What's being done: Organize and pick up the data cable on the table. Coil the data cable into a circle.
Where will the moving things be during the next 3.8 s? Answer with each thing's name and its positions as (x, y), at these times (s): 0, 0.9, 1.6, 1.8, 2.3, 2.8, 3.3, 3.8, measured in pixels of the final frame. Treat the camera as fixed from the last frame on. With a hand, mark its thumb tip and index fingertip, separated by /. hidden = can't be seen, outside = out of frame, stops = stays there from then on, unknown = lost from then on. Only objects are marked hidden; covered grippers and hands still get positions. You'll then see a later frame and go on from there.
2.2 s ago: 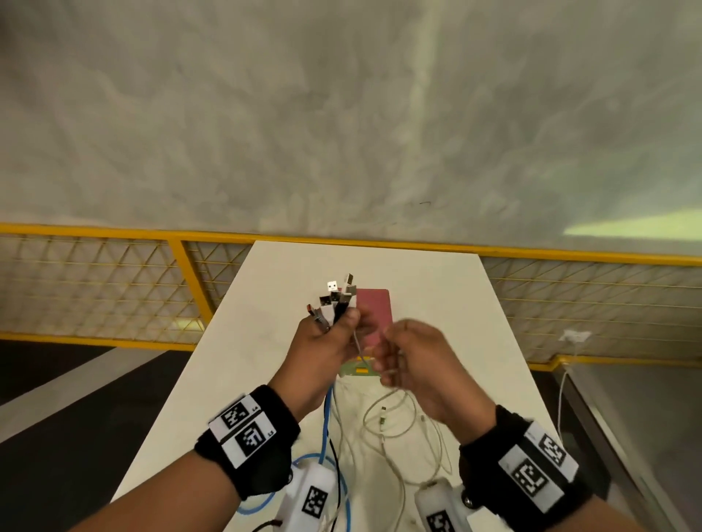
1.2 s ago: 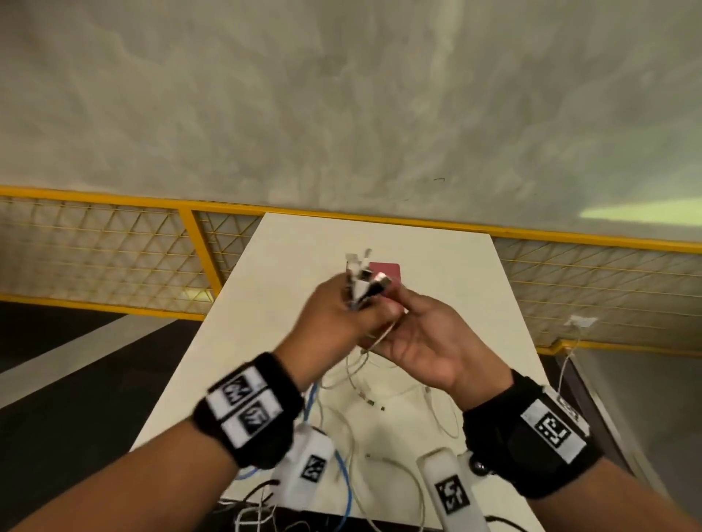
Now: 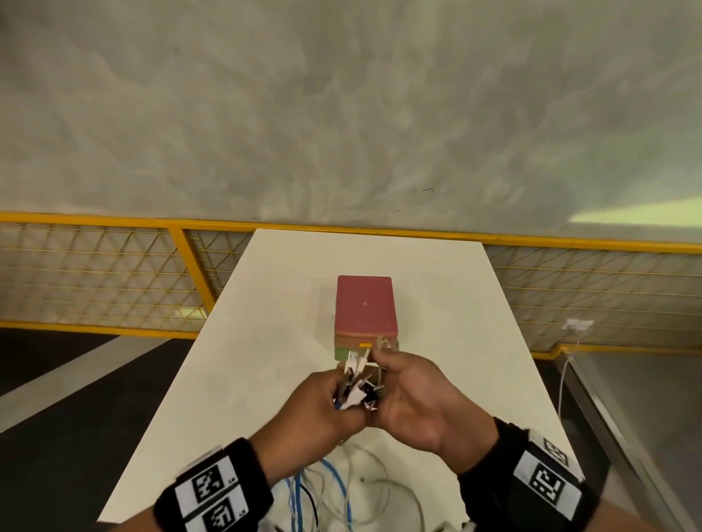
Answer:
bundle of white, blue and black data cables: (349, 428) (272, 430) (283, 426) (293, 420) (357, 386) (339, 380) (300, 326) (305, 339)
left hand: (368, 413)/(368, 407) (301, 358)/(278, 386) (308, 341)/(309, 374) (315, 335)/(332, 350) (370, 304)/(396, 308) (359, 287)/(379, 301) (245, 87)/(276, 116) (301, 91)/(327, 130)
right hand: (370, 352)/(344, 358) (414, 369)/(413, 376) (417, 365)/(416, 372) (437, 323)/(434, 325) (377, 330)/(372, 323) (345, 377)/(344, 342) (406, 436)/(420, 442) (418, 405)/(411, 318)

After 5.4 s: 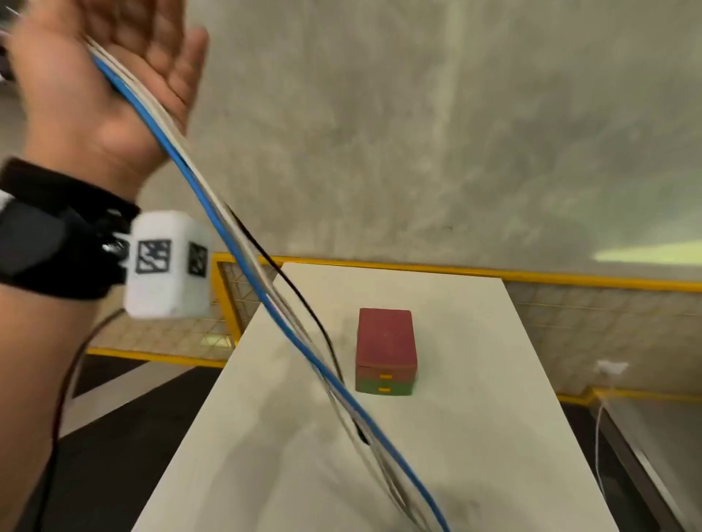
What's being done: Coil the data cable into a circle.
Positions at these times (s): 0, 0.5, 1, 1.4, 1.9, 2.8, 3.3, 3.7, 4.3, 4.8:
bundle of white, blue and black data cables: hidden hidden (370, 347) (374, 374) (364, 393) (354, 359) (352, 373) (355, 371) (332, 426) (360, 388)

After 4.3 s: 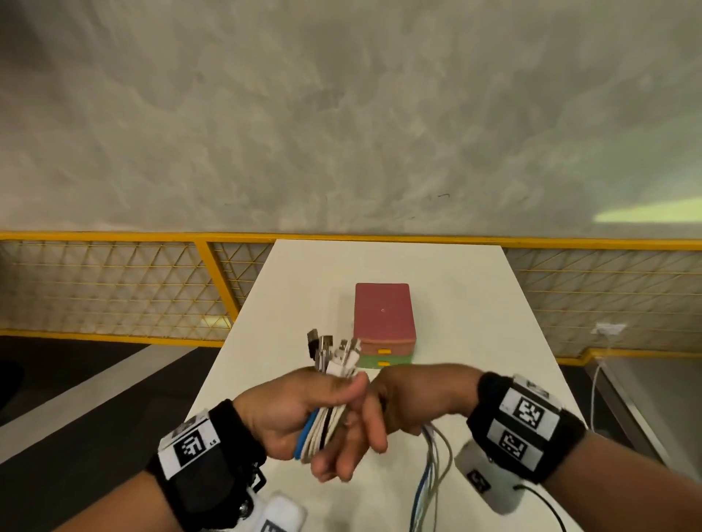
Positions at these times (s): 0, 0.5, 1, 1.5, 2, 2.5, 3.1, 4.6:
bundle of white, blue and black data cables: (327, 411) (355, 370) (352, 345) (343, 331) (330, 373) (361, 372) (347, 350) (382, 394)
left hand: (375, 371)/(395, 428) (377, 366)/(390, 384) (360, 317)/(377, 294) (342, 291)/(342, 277) (350, 327)/(376, 329) (380, 391)/(389, 383) (362, 317)/(375, 303) (388, 371)/(403, 376)
right hand: (367, 438)/(368, 437) (368, 366)/(341, 366) (351, 358)/(337, 316) (354, 380)/(357, 363) (380, 397)/(389, 401) (377, 369)/(380, 372) (351, 378)/(336, 317) (389, 320)/(374, 394)

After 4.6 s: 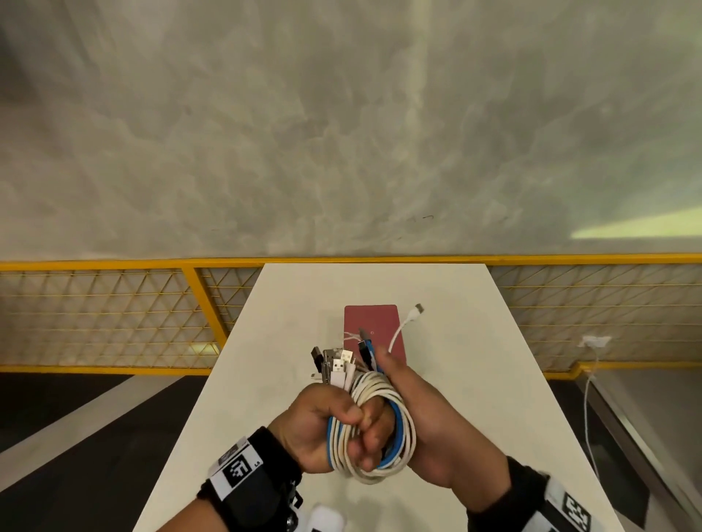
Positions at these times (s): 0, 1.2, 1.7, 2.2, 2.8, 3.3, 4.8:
bundle of white, blue and black data cables: (370, 422) (379, 425) (385, 416) (376, 404) (370, 399) (372, 414) (382, 393)
left hand: (375, 398)/(389, 403) (384, 410)/(391, 382) (391, 401)/(380, 385) (384, 379)/(393, 386) (373, 384)/(383, 377) (379, 395)/(394, 402) (384, 386)/(388, 368)
right hand: (375, 347)/(362, 423) (371, 407)/(358, 381) (377, 397)/(370, 378) (373, 376)/(368, 360) (358, 358)/(350, 363) (367, 356)/(351, 389) (391, 354)/(366, 364)

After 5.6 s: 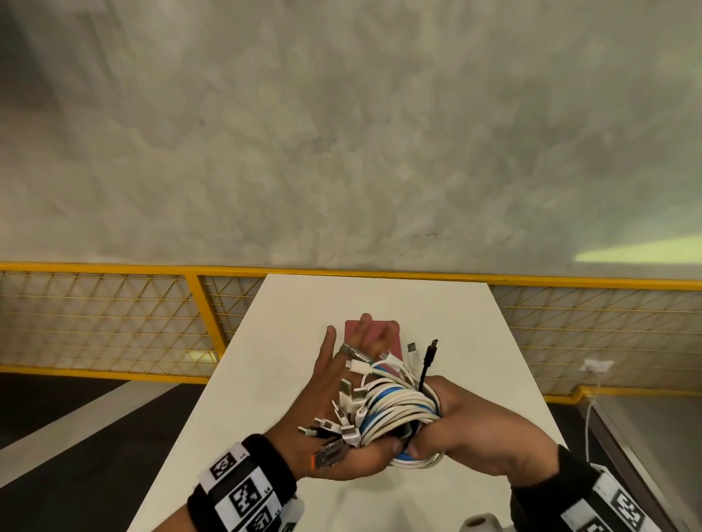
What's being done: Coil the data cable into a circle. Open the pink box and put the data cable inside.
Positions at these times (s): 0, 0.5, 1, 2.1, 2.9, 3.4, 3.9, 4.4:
bundle of white, blue and black data cables: (389, 411) (386, 410) (372, 454) (332, 474) (329, 459) (296, 459) (316, 457) (355, 434)
pink box drawer: hidden hidden (371, 388) (371, 388) (371, 388) (368, 386) (370, 410) (370, 395)
left hand: (378, 396)/(388, 357) (393, 408)/(393, 383) (382, 449)/(389, 436) (337, 461)/(348, 449) (329, 457)/(335, 442) (293, 455)/(299, 445) (313, 453)/(317, 436) (353, 429)/(359, 418)
right hand: (413, 448)/(377, 422) (381, 411)/(369, 393) (374, 427)/(357, 437) (339, 430)/(329, 433) (374, 414)/(367, 416) (365, 390)/(365, 391) (368, 455)/(365, 457) (389, 424)/(382, 420)

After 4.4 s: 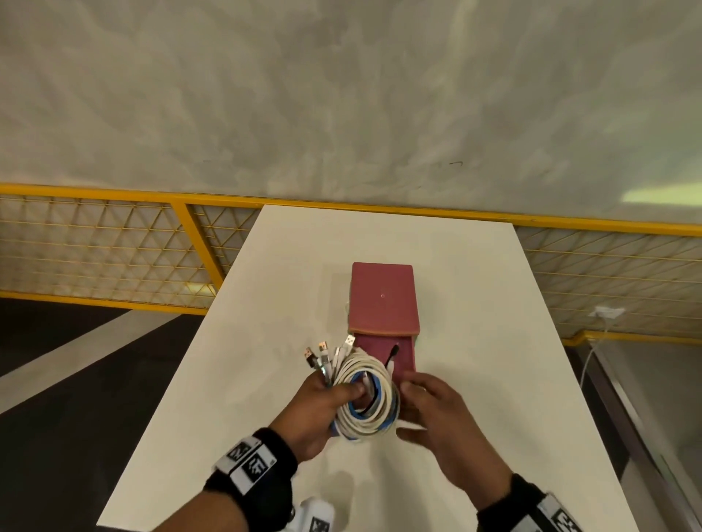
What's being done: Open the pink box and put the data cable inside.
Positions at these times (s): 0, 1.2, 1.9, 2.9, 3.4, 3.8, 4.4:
bundle of white, blue and black data cables: (363, 394) (385, 379) (380, 377) (379, 379) (381, 377) (381, 371) (384, 368)
left hand: (361, 389)/(368, 375) (383, 367)/(367, 348) (374, 350)/(361, 331) (368, 347)/(368, 347) (367, 369)/(369, 345) (378, 367)/(377, 348) (379, 398)/(370, 349)
right hand: (403, 385)/(395, 380) (407, 372)/(393, 374) (404, 370)/(402, 341) (400, 377)/(396, 350) (379, 381)/(387, 343) (370, 386)/(393, 353) (368, 391)/(398, 344)

